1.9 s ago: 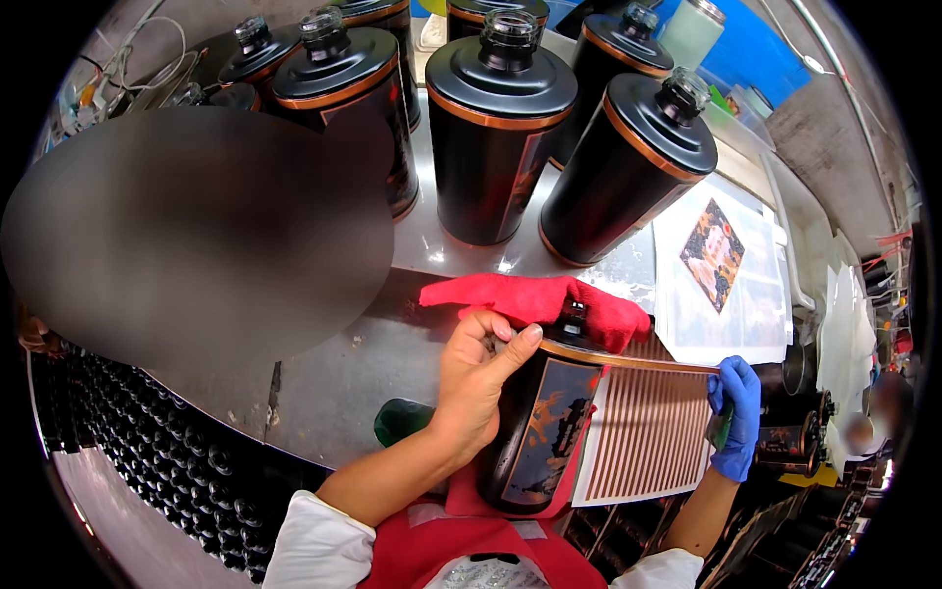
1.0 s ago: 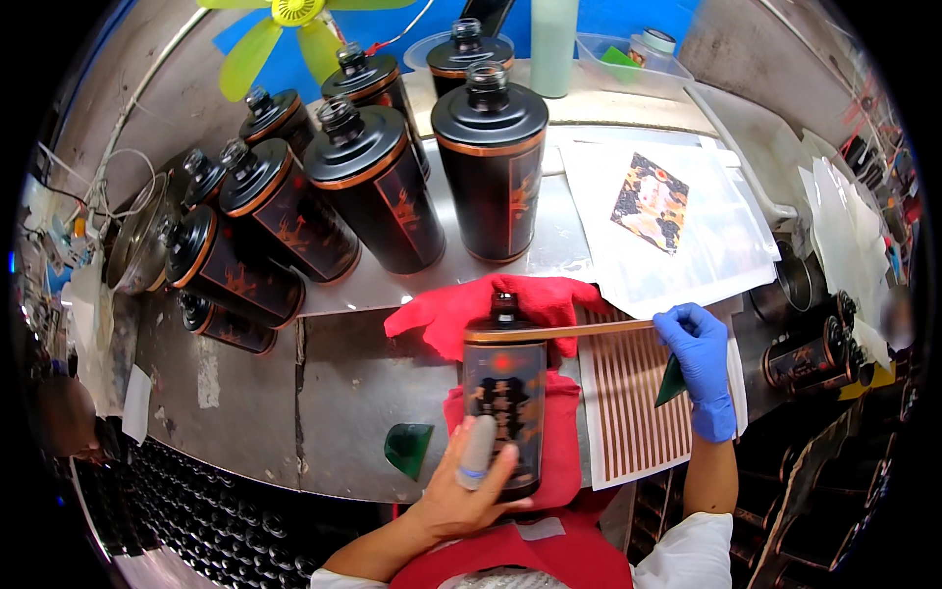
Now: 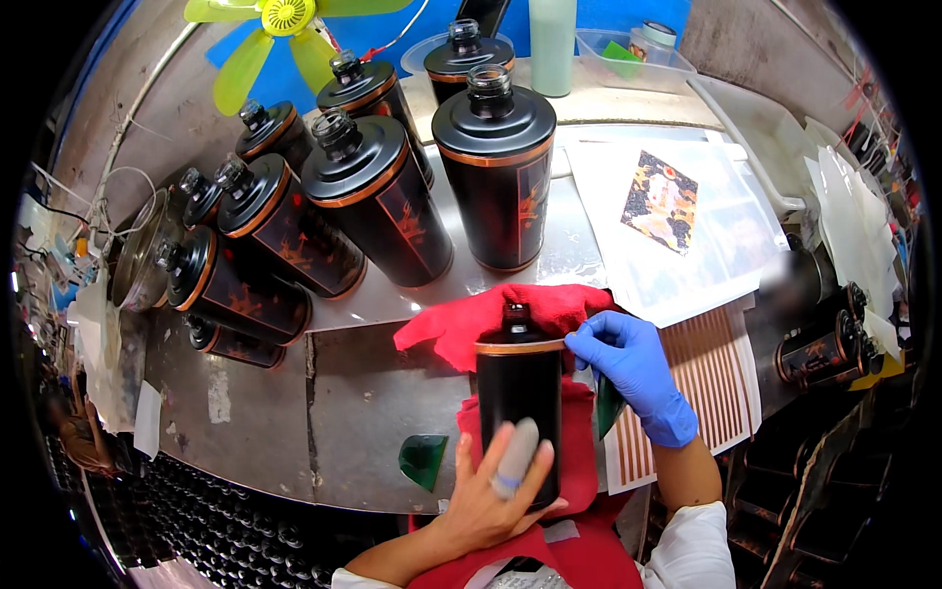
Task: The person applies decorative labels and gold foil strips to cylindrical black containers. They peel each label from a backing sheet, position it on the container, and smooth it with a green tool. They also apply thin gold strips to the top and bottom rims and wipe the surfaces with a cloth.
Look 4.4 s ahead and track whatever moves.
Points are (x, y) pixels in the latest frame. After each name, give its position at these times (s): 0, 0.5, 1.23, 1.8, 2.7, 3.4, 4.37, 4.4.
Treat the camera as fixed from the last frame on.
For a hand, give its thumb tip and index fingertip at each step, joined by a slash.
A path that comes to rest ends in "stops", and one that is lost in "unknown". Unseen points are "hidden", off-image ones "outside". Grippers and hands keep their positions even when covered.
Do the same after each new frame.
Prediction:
green plastic scraper: (608, 405) (590, 415) (636, 391) (632, 391) (592, 356) (556, 352) (571, 352) (565, 353)
left hand: (563, 506)/(545, 448) (570, 521)/(537, 436) (496, 482)/(443, 392) (545, 349)/(454, 290) (546, 512)/(503, 434) (563, 506)/(562, 449) (544, 511)/(486, 434) (552, 509)/(499, 434)
right hand: (570, 340)/(573, 347) (544, 348)/(551, 351) (610, 338)/(609, 350) (632, 372)/(628, 337) (594, 337)/(605, 308) (562, 336)/(575, 300) (577, 335)/(585, 307) (569, 332)/(578, 302)

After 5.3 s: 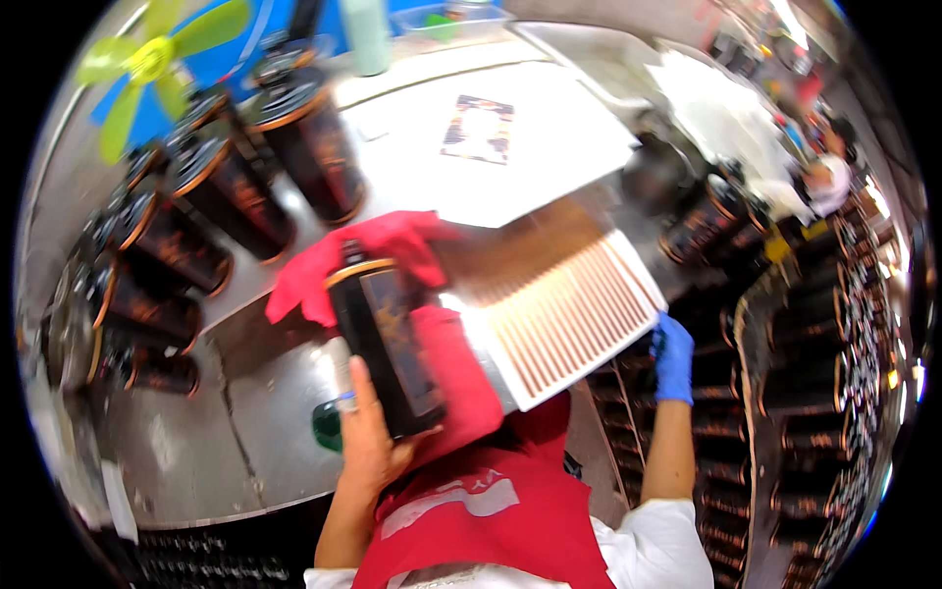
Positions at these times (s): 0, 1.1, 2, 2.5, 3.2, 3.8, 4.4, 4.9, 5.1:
black bottle with decorative label: (386, 346) (406, 334) (406, 334) (406, 334) (406, 334) (396, 346) stops
thin gold foil strip: hidden (469, 410) (497, 393) (493, 397) (511, 383) (491, 402) (446, 424) (442, 426) (428, 430)
green plastic scraper: (655, 345) (619, 394) (627, 379) (620, 375) (613, 372) (595, 378) (544, 424) (532, 438) (516, 446)
left hand: (433, 419)/(352, 346) (375, 452)/(366, 452) (407, 428)/(398, 435) (406, 427)/(385, 417) (372, 441)/(358, 419) (434, 430)/(371, 373) (440, 448)/(350, 367) (458, 427)/(375, 350) (454, 435)/(362, 356)
right hand: (660, 315)/(654, 319) (579, 344)/(583, 346) (598, 331)/(602, 336) (591, 334)/(592, 338) (582, 334)/(583, 337) (555, 345)/(557, 346) (494, 392)/(496, 391) (477, 406)/(477, 405) (463, 413)/(466, 414)

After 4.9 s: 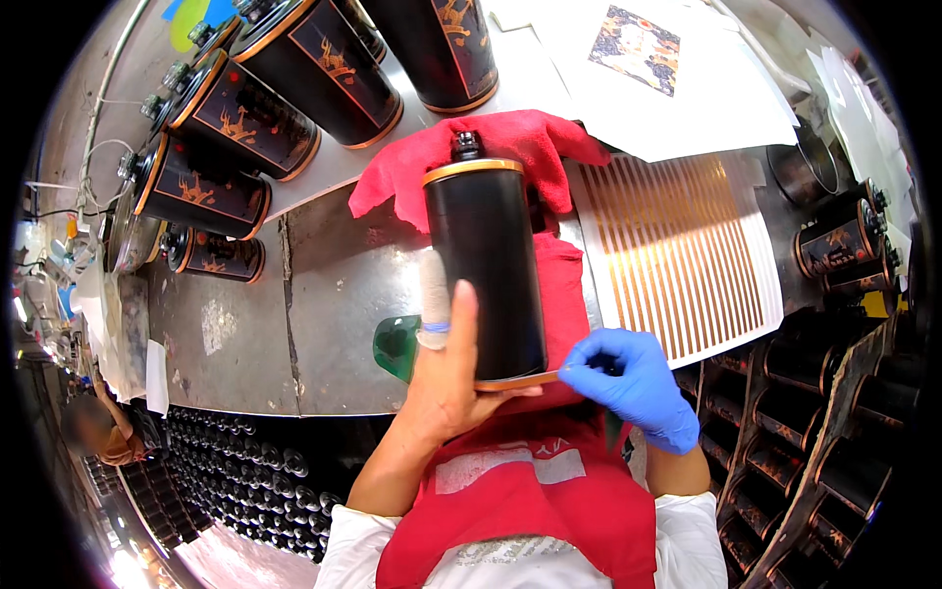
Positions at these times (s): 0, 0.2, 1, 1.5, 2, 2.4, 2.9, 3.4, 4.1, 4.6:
black bottle with decorative label: (486, 268) (488, 269) (486, 269) (488, 266) (487, 267) (492, 267) (488, 245) (478, 268) (483, 257) (477, 269)
thin gold foil strip: (518, 383) (502, 385) (514, 379) (507, 378) (511, 379) (509, 378) (501, 379) (494, 379) (503, 382) (495, 381)
green plastic scraper: (614, 427) (595, 433) (602, 414) (589, 418) (602, 393) (620, 372) (550, 409) (586, 382) (549, 404) (578, 383)
left hand: (535, 387)/(463, 277) (529, 395)/(444, 280) (491, 377)/(431, 272) (515, 375)/(438, 265) (512, 376)/(434, 263) (525, 378)/(441, 265) (516, 365)/(547, 283) (483, 376)/(424, 288) (505, 372)/(486, 301) (500, 375)/(422, 285)
right hand: (566, 370)/(566, 369) (548, 376)/(551, 377) (552, 357)/(557, 347) (538, 361)/(548, 351) (570, 319)/(567, 329) (611, 360)/(633, 315) (541, 405)/(552, 362) (580, 368)/(591, 334) (549, 395)/(558, 357) (570, 371)/(583, 334)

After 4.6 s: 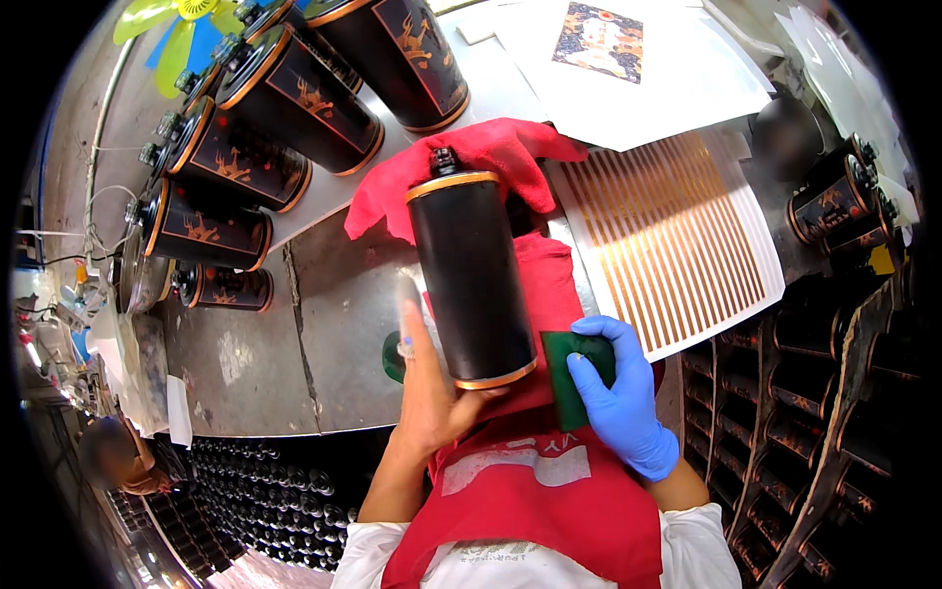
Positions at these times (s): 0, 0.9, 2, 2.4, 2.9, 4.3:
black bottle with decorative label: (471, 275) (486, 270) (248, 326) (250, 310) stops
black cylindrical bottle: hidden hidden (321, 485) (311, 489) (477, 328) (483, 266)
green plastic scraper: (577, 374) (542, 182) (245, 311) (494, 424) (757, 332) (683, 192)
ornate decorative label: (599, 41) (599, 41) (599, 41) (599, 41) (599, 41) (638, 125)
left hand: (502, 374)/(418, 296) (519, 362)/(436, 283) (319, 472)/(316, 479) (277, 504)/(277, 506) (436, 218)/(439, 209) (488, 293)/(453, 232)
right hand: (568, 363)/(577, 327) (467, 132)/(466, 130) (212, 307)/(211, 289) (440, 384)/(446, 372) (775, 280)/(774, 292) (670, 129)/(671, 98)

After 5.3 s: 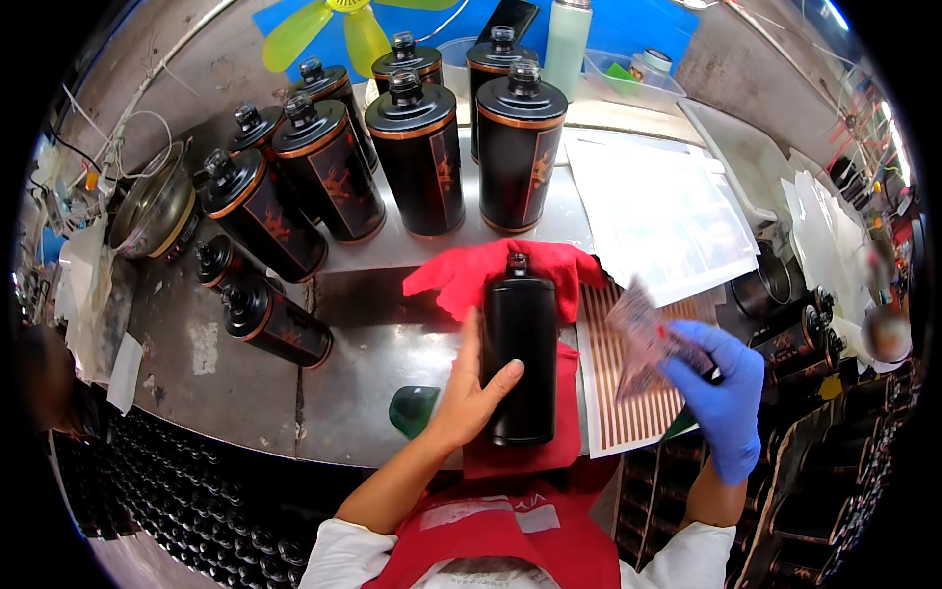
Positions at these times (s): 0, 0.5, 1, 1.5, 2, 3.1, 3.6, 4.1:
green plastic scraper: (681, 423) (598, 396) (591, 359) (591, 373) (593, 397) (590, 458) (586, 460) (582, 450)
ornate decorative label: (648, 342) (528, 387) (526, 368) (526, 370) (523, 366) stops
left hand: (518, 365)/(473, 309) (483, 344)/(493, 333) (486, 308)/(488, 311) (479, 311)/(477, 302) (473, 317)/(476, 301) (522, 415)/(508, 326) (537, 433)/(507, 321) (507, 373)/(493, 306)
right hand: (665, 366)/(673, 328) (548, 348)/(546, 323) (559, 303)/(563, 306) (570, 314)/(570, 308) (570, 333)/(554, 326) (557, 418)/(562, 416) (546, 432)/(556, 388) (542, 425)/(550, 373)

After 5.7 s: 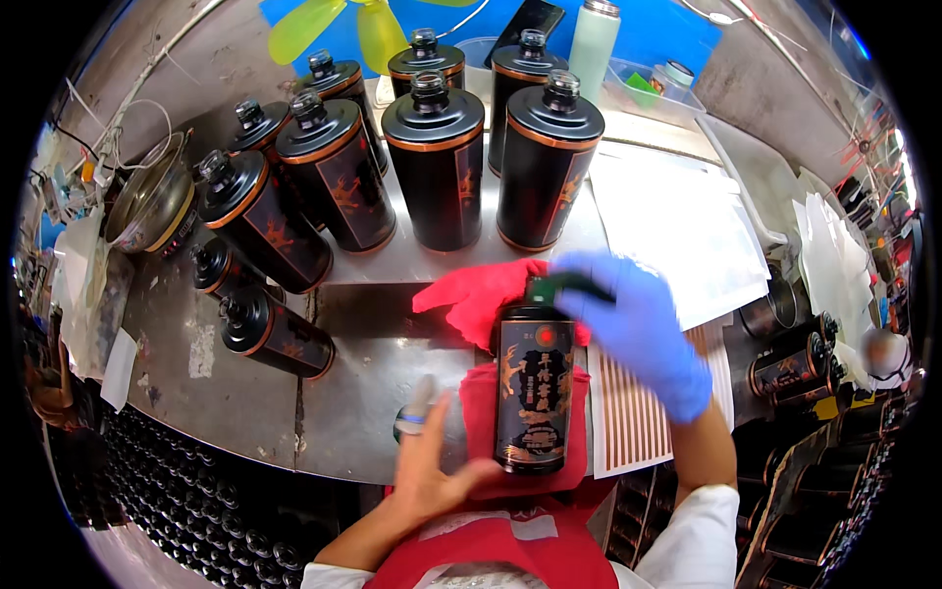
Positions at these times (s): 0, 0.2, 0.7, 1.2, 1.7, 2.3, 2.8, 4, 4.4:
green plastic scraper: (562, 290) (526, 352) (581, 391) (581, 371) (585, 393) (585, 411) (595, 361) (528, 436) (552, 413)
green plastic scraper: (406, 424) (417, 431) (469, 387) (472, 366) (474, 395) (476, 420) (421, 407) (410, 435) (410, 435)
left hand: (497, 470)/(447, 393) (417, 439)/(388, 410) (475, 366)/(459, 349) (475, 344)/(463, 334) (485, 376)/(469, 362) (481, 406)/(464, 389) (423, 401)/(409, 389) (513, 452)/(493, 395) (527, 460)/(502, 407)
right hand: (556, 338)/(547, 311) (548, 367)/(529, 350) (578, 384)/(590, 346) (586, 352)/(586, 330) (582, 380)/(590, 353) (583, 402)/(595, 372) (581, 378)/(597, 357) (544, 461)/(541, 450) (553, 440)/(557, 426)

